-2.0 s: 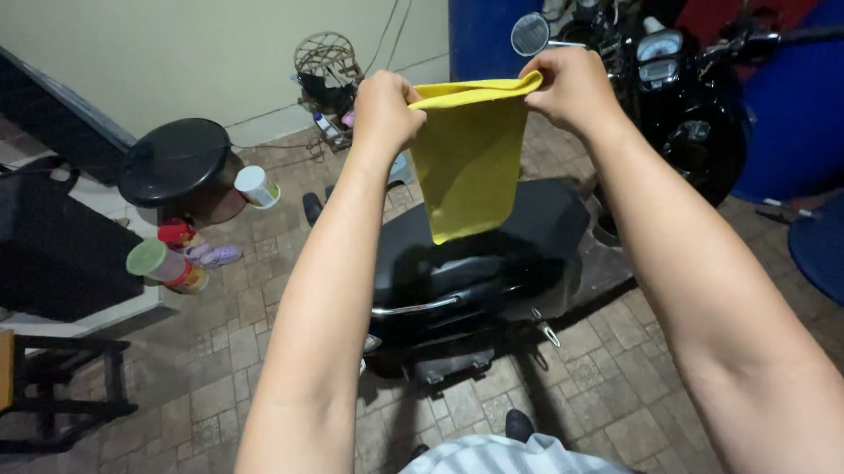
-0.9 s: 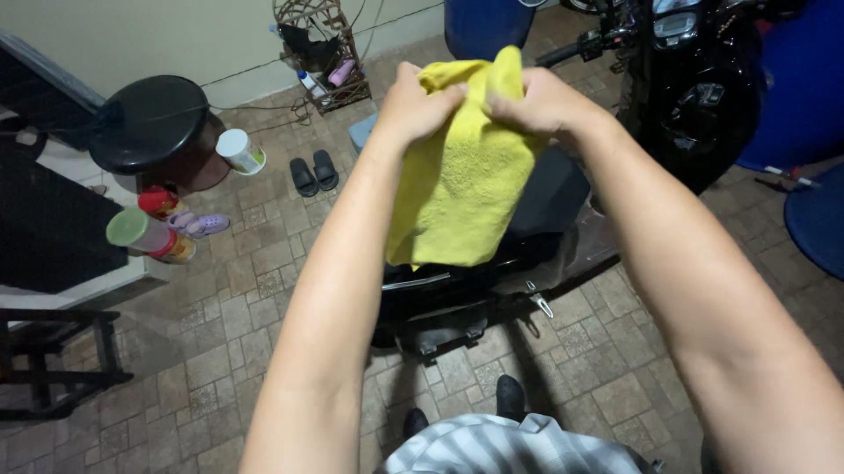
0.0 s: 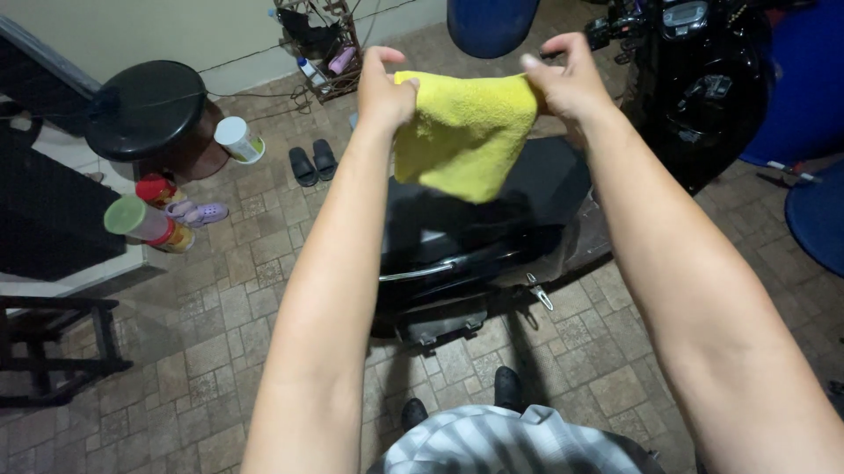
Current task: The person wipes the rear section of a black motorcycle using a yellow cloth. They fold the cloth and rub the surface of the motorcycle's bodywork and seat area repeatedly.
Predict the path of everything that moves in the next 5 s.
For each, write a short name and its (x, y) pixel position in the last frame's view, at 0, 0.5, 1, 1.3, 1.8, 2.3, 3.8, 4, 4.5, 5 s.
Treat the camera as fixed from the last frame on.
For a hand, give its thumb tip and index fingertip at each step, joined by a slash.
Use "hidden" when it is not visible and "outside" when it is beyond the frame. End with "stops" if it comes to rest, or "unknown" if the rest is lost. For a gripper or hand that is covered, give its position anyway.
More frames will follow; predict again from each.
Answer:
yellow microfiber cloth: (464, 132) (475, 123) (484, 104) (458, 133) (473, 118) (466, 137) (486, 131) (478, 128) (478, 144) (479, 148)
left hand: (411, 82)/(403, 60) (414, 108)/(425, 103) (435, 60)/(436, 52) (412, 73)/(410, 78) (411, 120)/(428, 104) (400, 129)/(411, 125) (464, 118)/(465, 114) (457, 126)/(458, 123) (464, 155)/(467, 151) (471, 158)/(476, 158)
right hand: (523, 60)/(544, 50) (518, 100)/(516, 85) (530, 49)/(530, 38) (505, 144)/(520, 86) (519, 104)/(504, 60) (529, 99)/(529, 118) (475, 154)/(490, 140) (487, 139)/(486, 131) (484, 136)/(489, 134) (491, 130)/(495, 134)

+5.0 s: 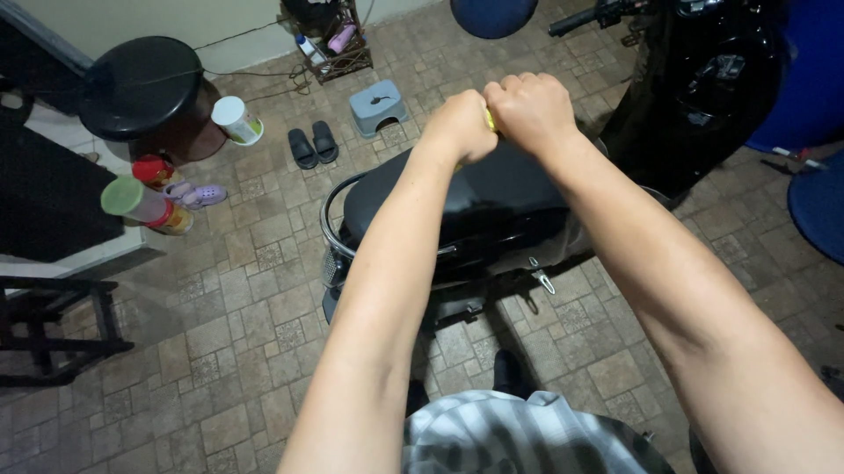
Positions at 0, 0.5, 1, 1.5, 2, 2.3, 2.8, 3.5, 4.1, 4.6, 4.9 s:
yellow microfiber cloth: (489, 121) (494, 127) (474, 125) (464, 158) (458, 212) (467, 210) (433, 213) (457, 216) (453, 183) (463, 181) (466, 234)
left hand: (481, 132)/(485, 132) (493, 141)/(486, 128) (455, 149)/(457, 107) (445, 130)/(443, 111) (438, 152)/(441, 142) (441, 146)/(442, 143) (380, 107)/(396, 127) (340, 158)/(332, 159) (347, 157)/(353, 118) (384, 189)/(373, 150) (362, 199)/(360, 169)
right hand: (502, 102)/(506, 106) (499, 134)/(508, 115) (490, 144)/(478, 97) (474, 138)/(459, 113) (461, 166)/(487, 158) (508, 198)/(505, 181) (474, 225)/(494, 212) (573, 180)/(579, 181) (556, 152)/(552, 114) (524, 188)/(553, 152) (577, 209)/(579, 184)

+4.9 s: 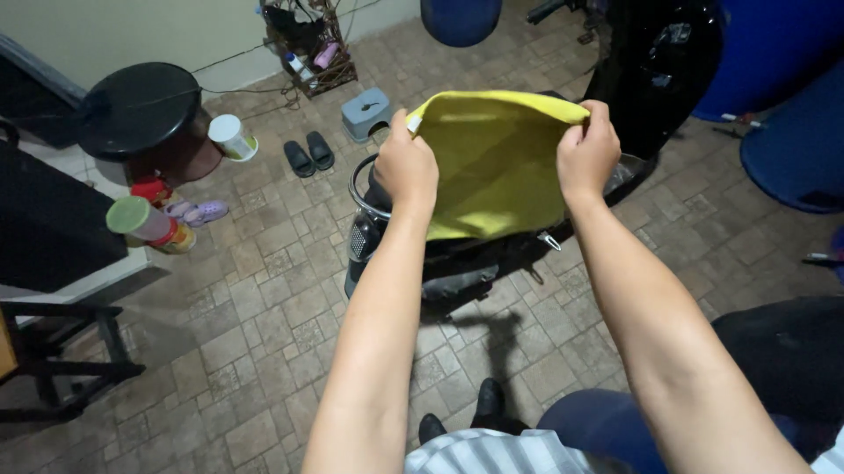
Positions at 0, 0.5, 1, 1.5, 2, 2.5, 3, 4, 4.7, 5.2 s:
yellow microfiber cloth: (496, 161) (511, 192) (515, 170) (503, 212) (493, 222) (497, 242) (494, 243) (485, 247) (490, 251) (496, 260)
left hand: (410, 138)/(405, 113) (417, 160)/(410, 151) (455, 161)/(431, 125) (464, 212)/(440, 169) (456, 236)/(437, 192) (462, 255)/(444, 215) (463, 258)/(448, 222) (474, 246)/(457, 235) (468, 262)/(477, 249) (474, 256)/(466, 243)
right hand: (580, 129)/(580, 106) (617, 149)/(629, 123) (573, 170)/(602, 126) (549, 211)/(574, 163) (534, 238)/(554, 189) (533, 256)/(549, 213) (529, 256)/(540, 214) (502, 235)/(524, 216) (521, 233)/(523, 227) (537, 239)/(546, 229)

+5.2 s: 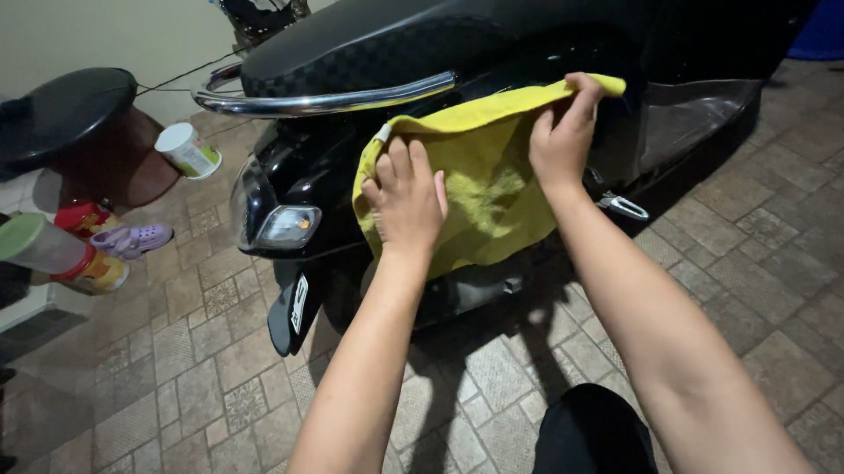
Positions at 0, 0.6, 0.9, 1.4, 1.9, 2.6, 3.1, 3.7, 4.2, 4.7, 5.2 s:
yellow microfiber cloth: (480, 178) (464, 170) (475, 167) (473, 174) (478, 167) (511, 151) (520, 132) (477, 185) (408, 201) (438, 186) (490, 157)
left hand: (439, 179)/(412, 145) (433, 181)/(416, 112) (446, 158)/(449, 119) (416, 178)/(414, 135) (441, 157)/(432, 114) (515, 133)/(499, 74) (537, 112)/(536, 61) (501, 165)/(504, 115) (408, 196)/(379, 148) (441, 169)/(417, 119) (503, 135)/(487, 79)
right hand: (554, 118)/(568, 82) (478, 131)/(488, 86) (477, 135)/(494, 82) (475, 141)/(492, 85) (479, 140)/(499, 80) (511, 113)/(530, 62) (539, 93)/(562, 49) (499, 149)/(538, 105) (406, 182)/(420, 129) (442, 154)/(458, 103) (499, 121)/(515, 72)

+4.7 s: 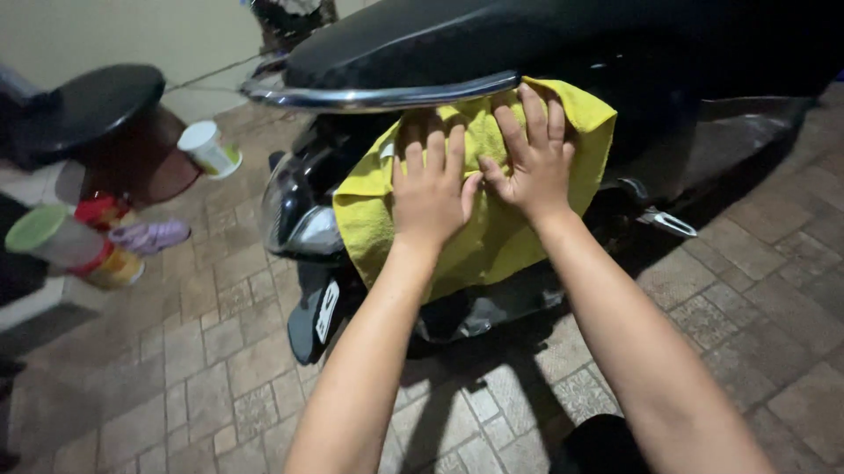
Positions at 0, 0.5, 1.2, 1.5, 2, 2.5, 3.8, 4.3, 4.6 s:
yellow microfiber cloth: (475, 192) (527, 164) (543, 145) (549, 131) (564, 139) (563, 157) (568, 162) (557, 159) (565, 153)
left hand: (478, 176)/(457, 125) (541, 142)/(529, 86) (570, 121)/(564, 67) (587, 110)/(582, 58) (615, 118)/(615, 65) (606, 135)/(627, 96) (616, 135)/(629, 84) (600, 133)/(613, 82) (618, 123)/(632, 72)
right hand: (480, 160)/(497, 109) (537, 128)/(554, 79) (567, 108)/(585, 64) (584, 100)/(606, 60) (610, 106)/(638, 72) (609, 134)/(639, 109) (609, 138)/(644, 110) (592, 134)/(625, 104) (592, 131)/(625, 101)

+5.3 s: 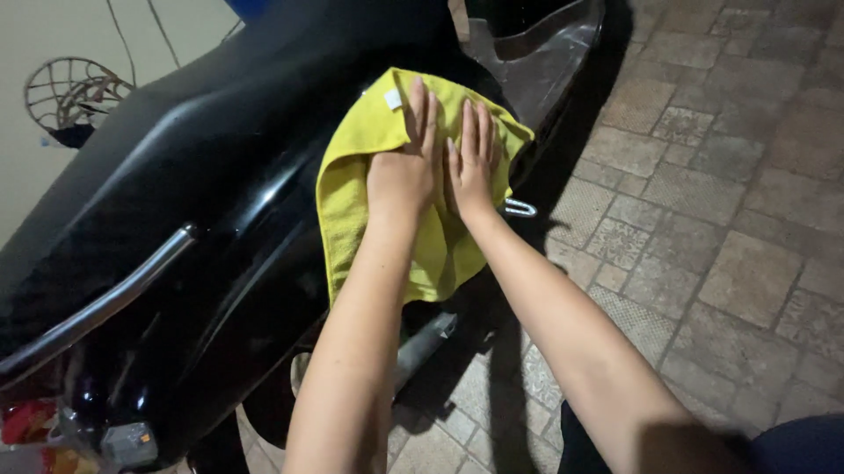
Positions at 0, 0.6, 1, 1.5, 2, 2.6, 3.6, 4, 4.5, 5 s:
yellow microfiber cloth: (419, 187) (383, 204) (392, 181) (424, 189) (390, 203) (400, 179) (384, 231) (375, 192) (410, 192) (432, 191)
left hand: (439, 144)/(433, 93) (387, 150)/(371, 99) (407, 124)/(391, 73) (447, 150)/(438, 105) (420, 168)/(401, 107) (430, 124)/(412, 70) (392, 203)/(388, 151) (388, 147)/(366, 89) (432, 138)/(414, 88) (458, 151)/(460, 92)
right hand: (453, 140)/(467, 104) (405, 156)/(422, 107) (418, 131)/(424, 85) (454, 147)/(464, 111) (418, 171)/(428, 123) (433, 122)/(435, 81) (407, 183)/(413, 142) (390, 141)/(394, 90) (437, 134)/(437, 93) (465, 147)/(466, 107)

